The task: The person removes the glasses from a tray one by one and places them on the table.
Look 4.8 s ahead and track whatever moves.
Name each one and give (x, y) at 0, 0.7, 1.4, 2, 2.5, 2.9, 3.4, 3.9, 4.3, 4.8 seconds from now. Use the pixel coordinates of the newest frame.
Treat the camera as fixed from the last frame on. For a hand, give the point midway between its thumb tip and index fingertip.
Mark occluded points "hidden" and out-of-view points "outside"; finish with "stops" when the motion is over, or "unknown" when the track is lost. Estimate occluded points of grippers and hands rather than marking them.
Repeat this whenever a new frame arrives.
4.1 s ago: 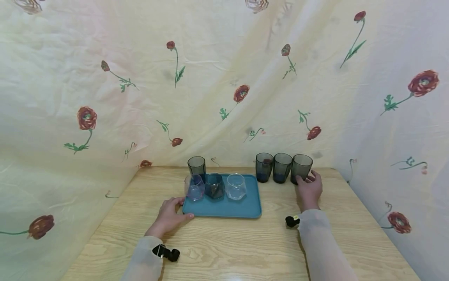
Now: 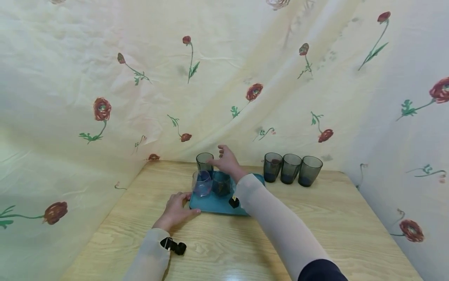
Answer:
tall smoky gray glass: (205, 165) (205, 164) (205, 164) (206, 160) (209, 152) (216, 145) (231, 147) (255, 154) (277, 157) (302, 151)
right hand: (220, 153) (214, 159) (212, 160) (214, 155) (218, 147) (227, 142) (243, 143) (269, 150) (291, 152) (318, 147)

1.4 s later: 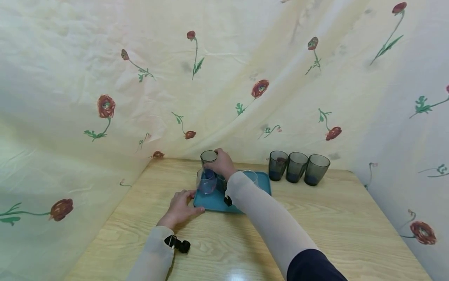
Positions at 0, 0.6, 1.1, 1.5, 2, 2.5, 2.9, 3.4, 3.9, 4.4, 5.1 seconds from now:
tall smoky gray glass: (209, 162) (211, 158) (214, 150) (221, 144) (236, 146) (261, 152) (283, 156) (310, 150) (330, 151) (346, 154) (352, 167)
right hand: (217, 158) (218, 153) (223, 145) (231, 140) (248, 141) (275, 149) (298, 151) (326, 146) (346, 147) (361, 151) (368, 162)

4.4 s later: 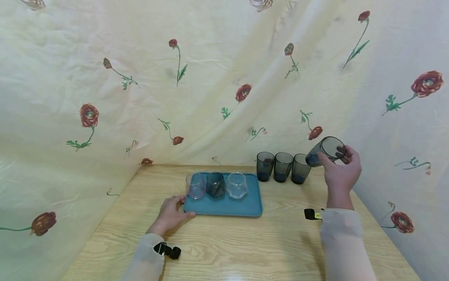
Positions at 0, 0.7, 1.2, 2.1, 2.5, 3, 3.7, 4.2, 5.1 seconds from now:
tall smoky gray glass: (326, 151) (333, 163) (329, 174) (324, 173) (322, 172) stops
right hand: (340, 148) (347, 158) (340, 166) (336, 172) (334, 174) (333, 173) (336, 173) (342, 164) (286, 153)

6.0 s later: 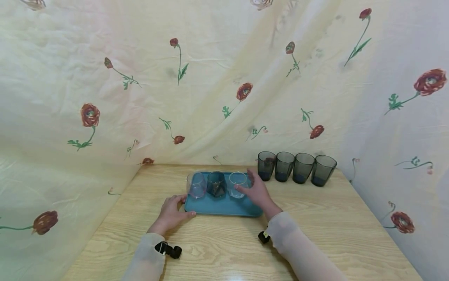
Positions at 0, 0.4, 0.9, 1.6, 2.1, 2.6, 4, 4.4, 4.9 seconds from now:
short clear faceted glass: (238, 185) (238, 185) (238, 185) (239, 184) (247, 180) (260, 181) (271, 183) stops
right hand: (249, 177) (247, 180) (246, 183) (246, 182) (254, 179) (268, 180) (281, 181) stops

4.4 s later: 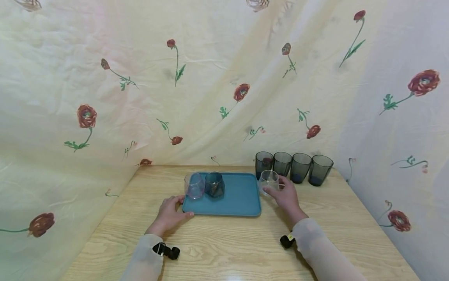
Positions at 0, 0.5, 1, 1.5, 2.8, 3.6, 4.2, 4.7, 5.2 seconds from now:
right hand: (279, 181) (279, 183) (279, 183) (280, 180) (238, 174) (223, 182) (224, 183) (226, 183) (230, 181)

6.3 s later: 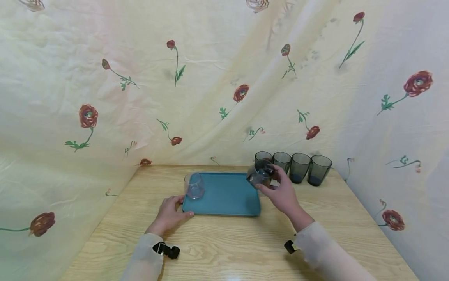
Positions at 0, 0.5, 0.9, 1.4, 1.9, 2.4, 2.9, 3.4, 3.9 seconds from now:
short dark faceted glass: (260, 175) (288, 174) (292, 176) (292, 182) (292, 185) stops
right hand: (270, 175) (296, 175) (303, 177) (303, 183) stops

